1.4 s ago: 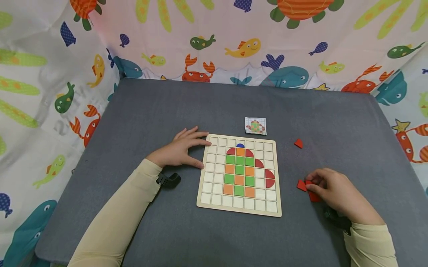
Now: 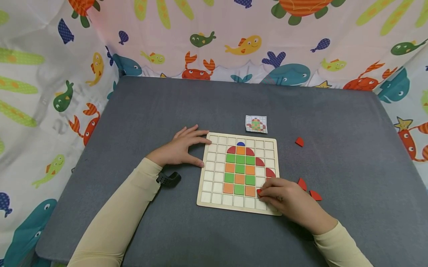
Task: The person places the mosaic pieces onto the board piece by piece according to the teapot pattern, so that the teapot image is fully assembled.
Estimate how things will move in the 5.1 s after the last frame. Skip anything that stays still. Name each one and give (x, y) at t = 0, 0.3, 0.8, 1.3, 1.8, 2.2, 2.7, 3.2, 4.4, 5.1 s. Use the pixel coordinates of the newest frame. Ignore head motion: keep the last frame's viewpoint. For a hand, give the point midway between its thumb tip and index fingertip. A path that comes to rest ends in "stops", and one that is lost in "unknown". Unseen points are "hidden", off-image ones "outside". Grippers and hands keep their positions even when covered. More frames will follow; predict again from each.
red quarter-circle mosaic piece: (300, 142) (300, 142) (300, 142) (300, 142) (300, 142) (300, 142) (299, 142) (290, 142) (236, 153) (219, 168)
right hand: (262, 199) (262, 198) (261, 198) (278, 177) (287, 148) (292, 139) (296, 142) (288, 144) (235, 156) (220, 167)

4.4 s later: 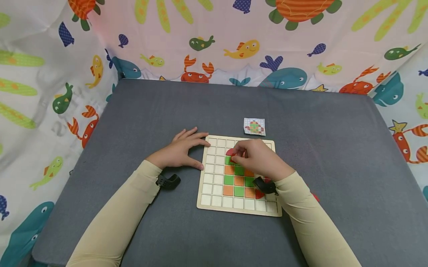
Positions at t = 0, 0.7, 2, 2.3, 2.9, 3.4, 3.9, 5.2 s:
red quarter-circle mosaic piece: (235, 154) (218, 170) stops
red quarter-circle mosaic piece: (300, 186) (300, 186) hidden hidden (299, 184) (295, 179) (272, 166) (210, 166)
right hand: (234, 158) (219, 169) (258, 167) (277, 170) (295, 184) (291, 181) (269, 169) (209, 164)

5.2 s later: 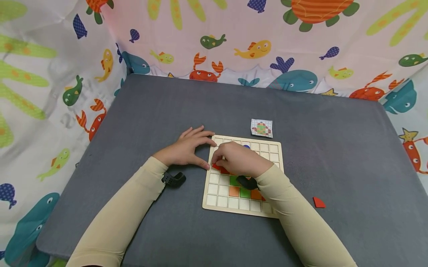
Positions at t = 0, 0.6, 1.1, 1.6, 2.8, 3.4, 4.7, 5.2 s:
red quarter-circle mosaic piece: (319, 202) (319, 202) (319, 202) (319, 202) hidden (316, 201) (239, 177) (225, 177)
right hand: (216, 164) (214, 167) (216, 169) (232, 173) (311, 194) (314, 203) (242, 181) (228, 180)

